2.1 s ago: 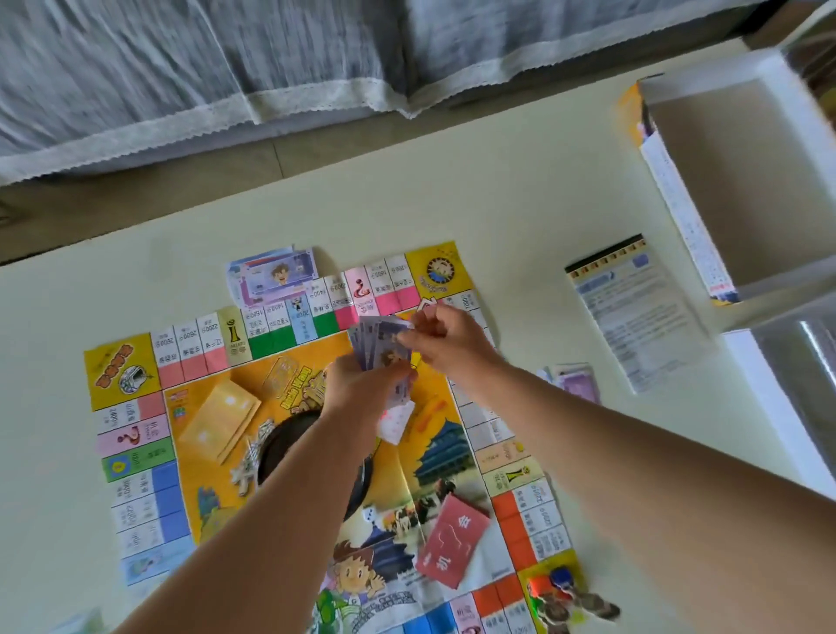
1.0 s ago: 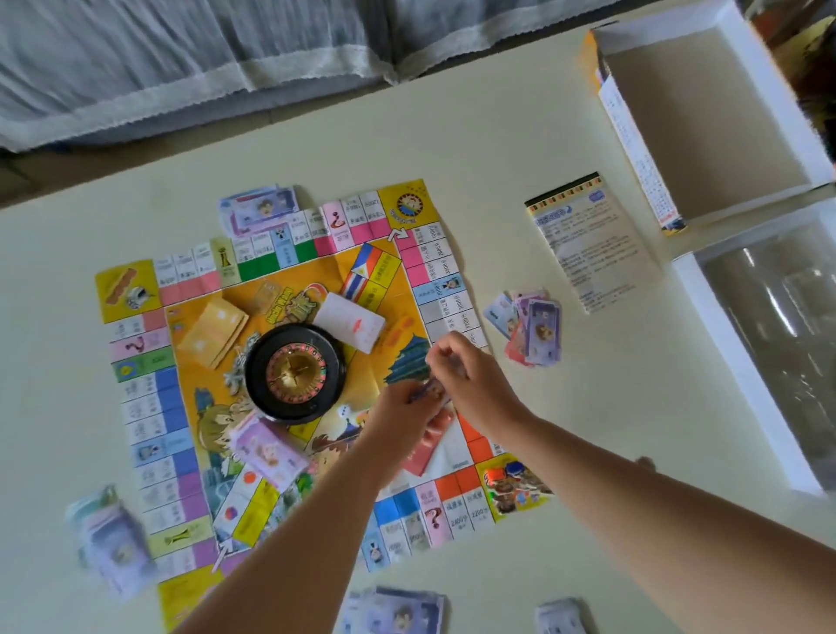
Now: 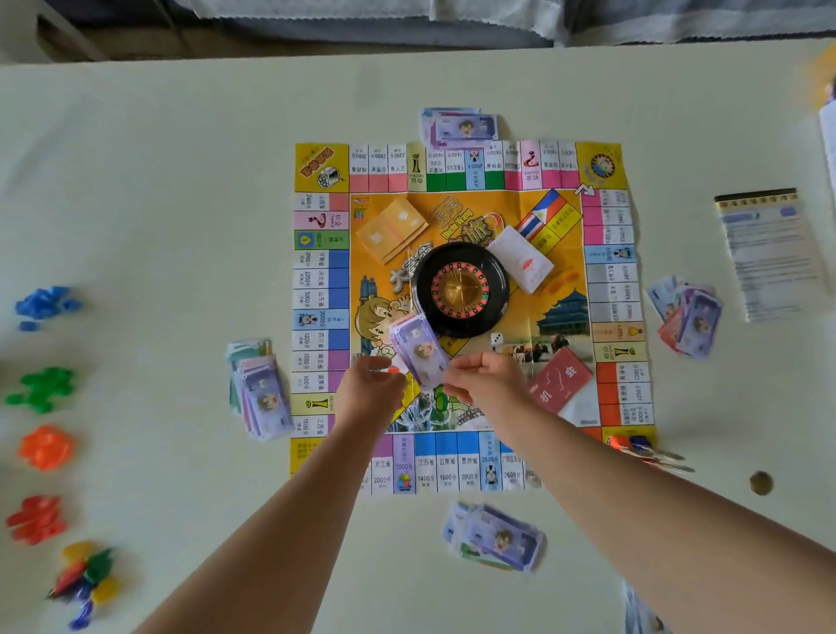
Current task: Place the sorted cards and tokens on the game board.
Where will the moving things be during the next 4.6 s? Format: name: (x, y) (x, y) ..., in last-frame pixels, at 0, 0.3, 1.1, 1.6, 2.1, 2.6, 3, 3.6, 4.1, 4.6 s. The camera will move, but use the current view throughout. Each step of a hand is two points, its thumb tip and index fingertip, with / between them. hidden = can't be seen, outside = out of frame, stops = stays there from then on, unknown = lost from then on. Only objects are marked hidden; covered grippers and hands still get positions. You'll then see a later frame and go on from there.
stack of grey banknotes: (643, 613) (643, 613) (643, 613) (643, 613) (642, 623) outside outside outside outside outside
left hand: (400, 378)/(388, 361) (411, 374)/(402, 361) (422, 450)/(432, 448) (519, 598)/(529, 603) outside outside outside outside outside outside
right hand: (444, 376)/(451, 367) (449, 362)/(455, 358) (473, 422)/(461, 423) (564, 567)/(548, 565) (659, 623)/(645, 561) outside outside outside outside outside

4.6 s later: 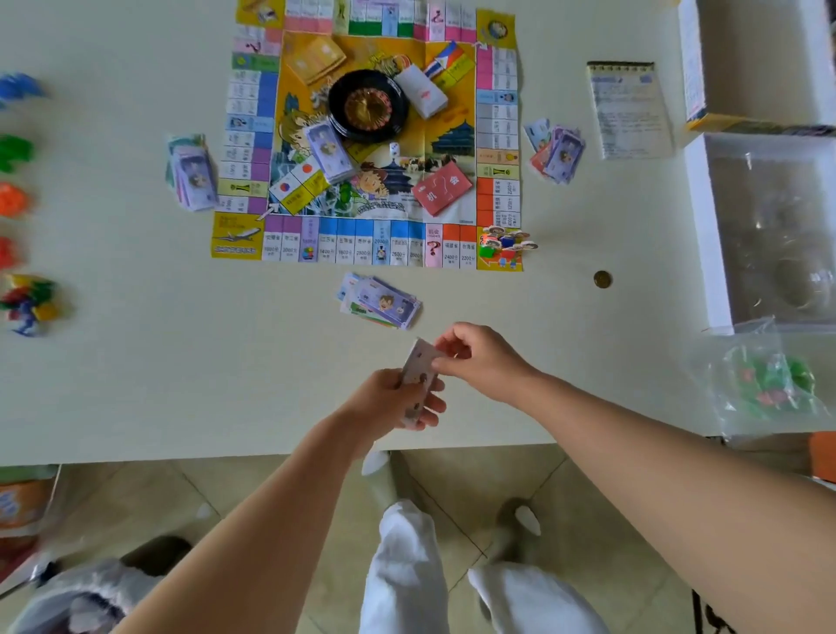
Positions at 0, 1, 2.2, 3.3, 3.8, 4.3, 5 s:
stack of grey banknotes: (418, 376) (336, 311) (132, 211) (254, 80) (313, 2) (352, 9) (474, 71)
grey banknote: hidden (392, 295) (390, 317) stops
grey banknote: hidden hidden (218, 204) (195, 177) stops
grey banknote: hidden hidden hidden (296, 109) (366, 25) outside outside
left hand: (419, 390)/(439, 392) (345, 321)/(361, 310) (150, 220)/(166, 209) (281, 100)/(277, 98) (335, 15)/(336, 17) (359, 26)/(369, 20) (484, 74)/(492, 80)
right hand: (430, 360)/(434, 350) (415, 282)/(419, 283) (222, 172)/(219, 169) (311, 82)/(318, 85) (392, 11)/(392, 11) outside (512, 88)/(516, 102)

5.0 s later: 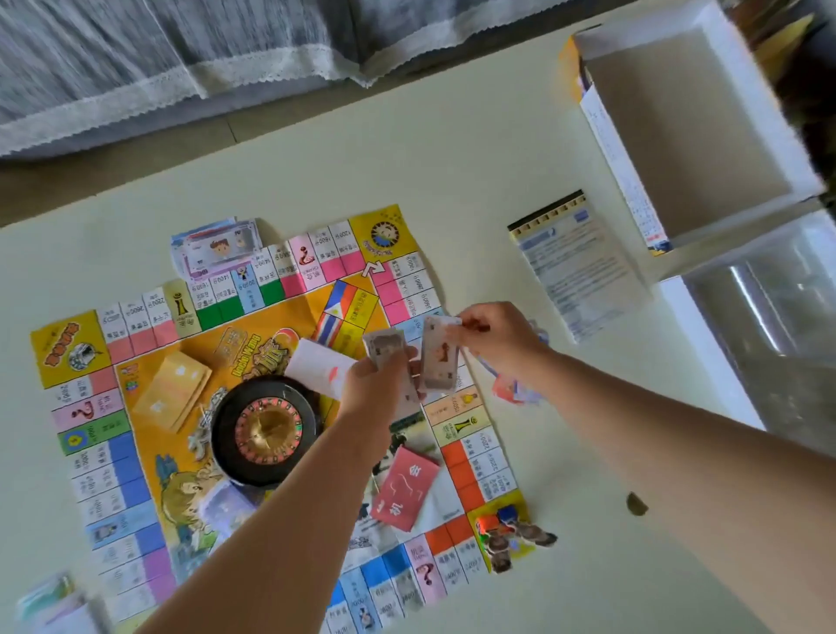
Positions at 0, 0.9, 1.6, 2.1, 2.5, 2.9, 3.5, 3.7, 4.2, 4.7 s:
stack of grey banknotes: (391, 362) (427, 448) (287, 562) (267, 495) (266, 494) (269, 489) (288, 464) stops
grey banknote: (440, 352) (517, 364) (517, 364) (517, 364) (517, 364) (517, 364) hidden hidden hidden hidden
left hand: (404, 347)/(417, 353) (444, 453)/(449, 469) (257, 593)/(251, 583) (231, 553)/(227, 532) (233, 546)/(237, 520) (234, 544)/(231, 522) outside outside outside outside
right hand: (443, 330)/(453, 338) (430, 428)/(443, 449) (300, 599)/(304, 584) (261, 525)/(273, 514) (254, 525)/(271, 497) (252, 536)/(265, 521) outside outside outside outside

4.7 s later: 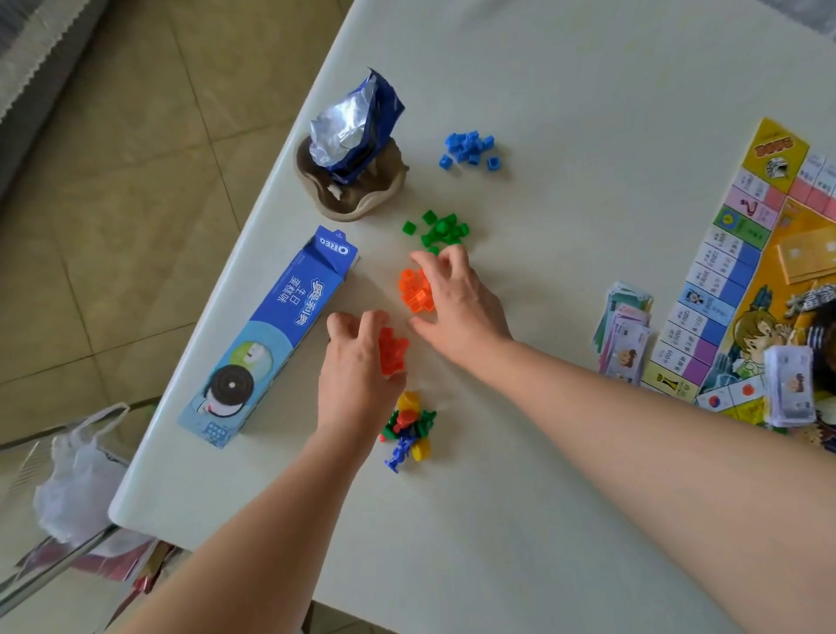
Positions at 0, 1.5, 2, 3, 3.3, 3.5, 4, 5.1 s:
bunch of blue house tokens: (469, 149) (478, 156) (591, 206) (651, 249) stops
single blue house token: hidden hidden (482, 129) (547, 185) (565, 200) (620, 239) (640, 277) (640, 277)
left hand: (399, 360)/(385, 319) (459, 163)/(473, 134) (569, 209)/(590, 186) (479, 142)/(478, 127) (564, 200)/(571, 196) (615, 240)/(630, 223) (621, 262)/(629, 232) (374, 359)/(381, 339)
right hand: (412, 315)/(413, 254) (487, 166)/(487, 143) (595, 216)/(604, 197) (585, 194)/(577, 160) (622, 196)/(607, 168) (680, 237)/(674, 202) (673, 263)/(685, 220) (391, 371)/(395, 331)

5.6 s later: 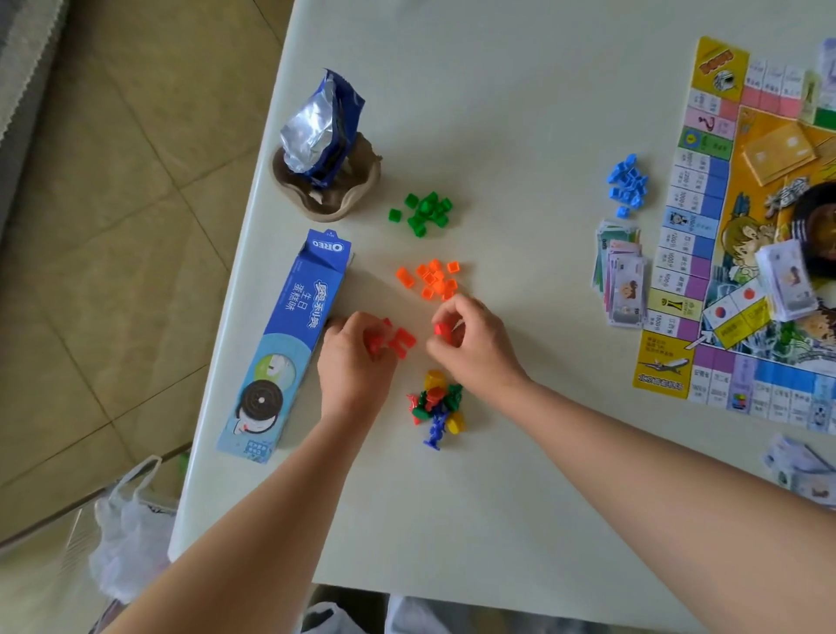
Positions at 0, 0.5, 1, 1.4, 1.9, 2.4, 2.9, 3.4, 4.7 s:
bunch of red house tokens: (389, 340) (371, 375) (399, 339) (399, 326) (398, 318) (477, 339) (493, 335) (545, 358) outside
left hand: (386, 345)/(388, 336) (364, 361)/(374, 366) (407, 325)/(376, 342) (374, 348)/(379, 371) (362, 342)/(375, 367) (412, 296)/(382, 330) (404, 289)/(388, 328) (544, 343)/(571, 365) outside
right hand: (434, 338)/(439, 327) (464, 328)/(472, 349) (462, 327)/(457, 349) (435, 313)/(436, 344) (399, 316)/(422, 331) (459, 308)/(458, 340) (479, 309)/(481, 332) (607, 336)/(594, 356) outside

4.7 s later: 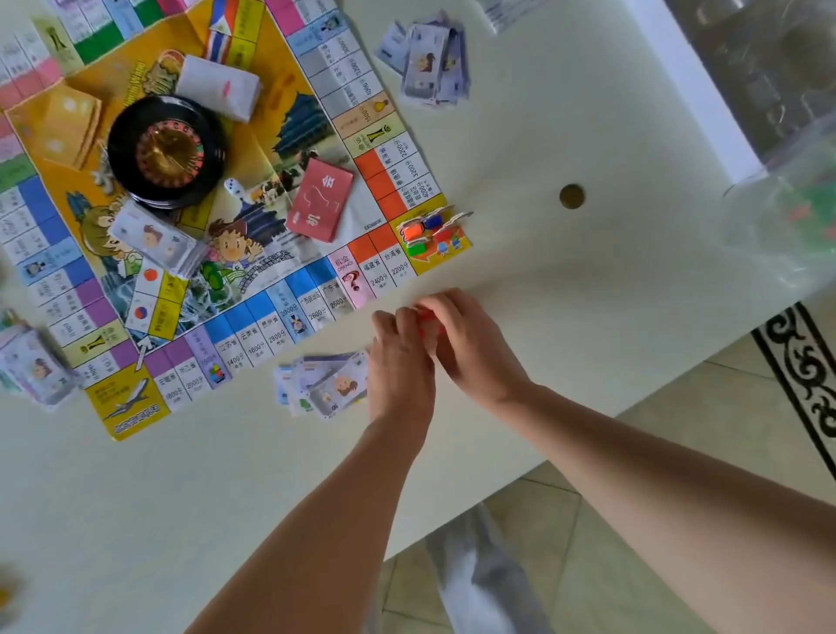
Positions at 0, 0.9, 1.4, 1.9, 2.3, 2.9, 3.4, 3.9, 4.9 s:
bunch of red house tokens: (426, 320) (418, 332) (422, 338) (431, 335) (431, 335) hidden hidden hidden hidden
left hand: (412, 346)/(409, 323) (398, 362)/(388, 313) (411, 362)/(406, 322) (267, 396)/(277, 393) outside outside outside outside outside
right hand: (439, 333)/(419, 306) (443, 349)/(432, 291) (437, 351)/(420, 322) (308, 361)/(296, 365) (23, 517)/outside outside outside outside outside

